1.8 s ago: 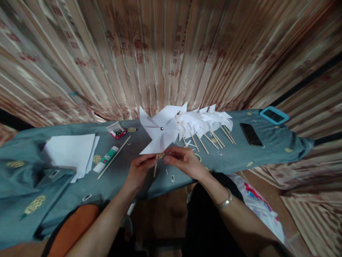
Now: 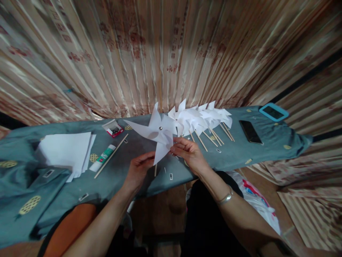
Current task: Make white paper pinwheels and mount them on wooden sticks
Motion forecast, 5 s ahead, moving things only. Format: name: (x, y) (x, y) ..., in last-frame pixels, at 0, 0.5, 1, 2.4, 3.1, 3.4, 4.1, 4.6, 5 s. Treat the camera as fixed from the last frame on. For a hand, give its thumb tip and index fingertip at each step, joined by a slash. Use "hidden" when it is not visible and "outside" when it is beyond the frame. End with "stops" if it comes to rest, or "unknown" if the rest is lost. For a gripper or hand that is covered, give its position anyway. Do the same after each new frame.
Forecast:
white paper pinwheel on a wooden stick: (160, 130) (160, 130) (157, 127) (164, 130) (170, 135) (175, 140) (182, 151) (180, 147) (178, 145)
left hand: (159, 159)/(159, 154) (160, 159)/(159, 153) (158, 159)/(157, 152) (160, 162)/(159, 156) (162, 166)/(163, 162) (164, 170)/(164, 165) (165, 179)/(167, 174) (164, 175)/(166, 171) (164, 174)/(166, 168)
right hand: (171, 149)/(171, 142) (166, 153)/(165, 145) (181, 141)/(179, 143) (178, 142)/(180, 141) (194, 130)/(182, 130) (196, 134)/(182, 128) (191, 143)/(182, 133) (189, 144)/(182, 132) (187, 140)/(182, 131)

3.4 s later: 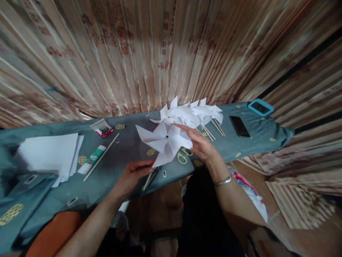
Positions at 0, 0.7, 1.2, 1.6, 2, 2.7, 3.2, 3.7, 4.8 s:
white paper pinwheel on a wooden stick: (166, 138) (174, 149) (172, 145) (169, 142) (154, 128) (153, 126) (155, 127) (154, 126) (164, 140)
left hand: (156, 168)/(156, 163) (157, 177)/(160, 172) (156, 174)/(158, 169) (157, 172)/(158, 166) (149, 162)/(148, 155) (151, 159)/(150, 152) (152, 158)/(151, 153) (151, 157)/(150, 152) (147, 161)/(147, 165)
right hand: (186, 131)/(173, 126) (181, 140)/(173, 130) (180, 141)/(173, 129) (177, 137)/(173, 128) (186, 126)/(182, 125) (166, 138)/(166, 139) (159, 142)/(159, 148) (161, 144)/(161, 150) (184, 127)/(180, 125)

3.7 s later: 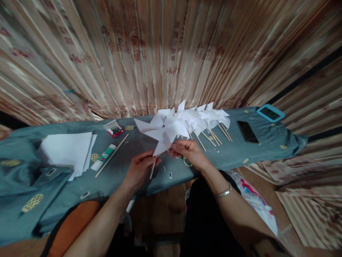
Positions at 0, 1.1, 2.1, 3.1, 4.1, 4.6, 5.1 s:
white paper pinwheel on a wooden stick: (163, 128) (172, 141) (176, 145) (169, 135) (166, 128) (178, 113) (176, 120)
left hand: (160, 157)/(158, 153) (156, 161)/(155, 165) (160, 164)/(159, 165) (158, 161)/(156, 155) (164, 159)/(162, 154) (158, 158)/(157, 152) (137, 158)/(138, 153)
right hand: (170, 145)/(169, 151) (193, 130)/(188, 128) (179, 144)/(180, 137) (178, 137)/(177, 139) (159, 153)/(161, 154) (178, 136)/(179, 139) (181, 134)/(182, 135)

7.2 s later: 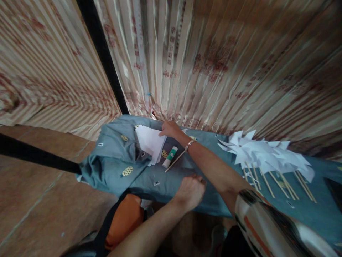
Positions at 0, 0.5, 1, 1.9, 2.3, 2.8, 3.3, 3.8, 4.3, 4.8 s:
white square paper sheet: (151, 140) (151, 136) (198, 155) (215, 178) (214, 173) (209, 173) stops
right hand: (160, 136)/(163, 132) (163, 128)/(163, 129) (233, 174)/(223, 168) (230, 203)/(224, 197) (224, 173)/(219, 173) (220, 172)/(218, 168) (221, 171)/(218, 167) (222, 171)/(218, 167) (222, 170)/(218, 167) (219, 178)/(220, 168)

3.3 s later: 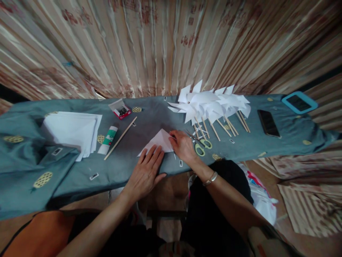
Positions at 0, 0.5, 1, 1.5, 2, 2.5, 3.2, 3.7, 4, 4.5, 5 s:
white square paper sheet: (161, 142) (160, 142) (161, 141) (161, 142) (161, 141) (162, 141) (163, 143) (161, 143) (160, 144) (161, 142) (149, 126)
thin white paper strip: (181, 137) (181, 137) (181, 137) (181, 137) (181, 137) (181, 137) (181, 137) hidden hidden hidden (169, 102)
right hand: (170, 138)/(168, 135) (171, 137)/(168, 135) (171, 137)/(168, 135) (167, 146)/(168, 135) (166, 148)/(166, 138) (175, 148)/(176, 136) (193, 150)/(190, 134) (169, 151)/(171, 138) (167, 150)/(168, 139) (183, 145)/(176, 138) (182, 139)/(176, 138)

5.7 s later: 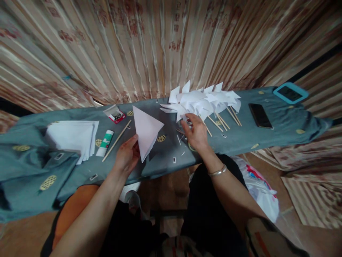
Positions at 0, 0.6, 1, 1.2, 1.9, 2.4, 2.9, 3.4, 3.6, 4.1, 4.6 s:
white square paper sheet: (146, 131) (149, 132) (143, 131) (143, 132) (130, 133) (133, 129) (130, 127) (138, 130) stops
green-handled scissors: (190, 142) (190, 142) (190, 142) (190, 142) (192, 142) (187, 145) (174, 150) (171, 153) stops
thin white paper strip: (182, 120) (172, 136) stops
left hand: (139, 135)/(141, 135) (148, 136)/(148, 135) (146, 136)/(144, 134) (146, 137)/(143, 136) (149, 140)/(144, 137) (151, 136)/(146, 134) (146, 133)/(141, 131) (152, 137)/(148, 135) stops
right hand: (180, 120)/(180, 120) (156, 141)/(157, 142) (153, 147)/(158, 147) (155, 144)/(159, 145) (192, 142)/(192, 137) (192, 149)/(191, 141) (178, 154)/(173, 148) (170, 160)/(165, 152) stops

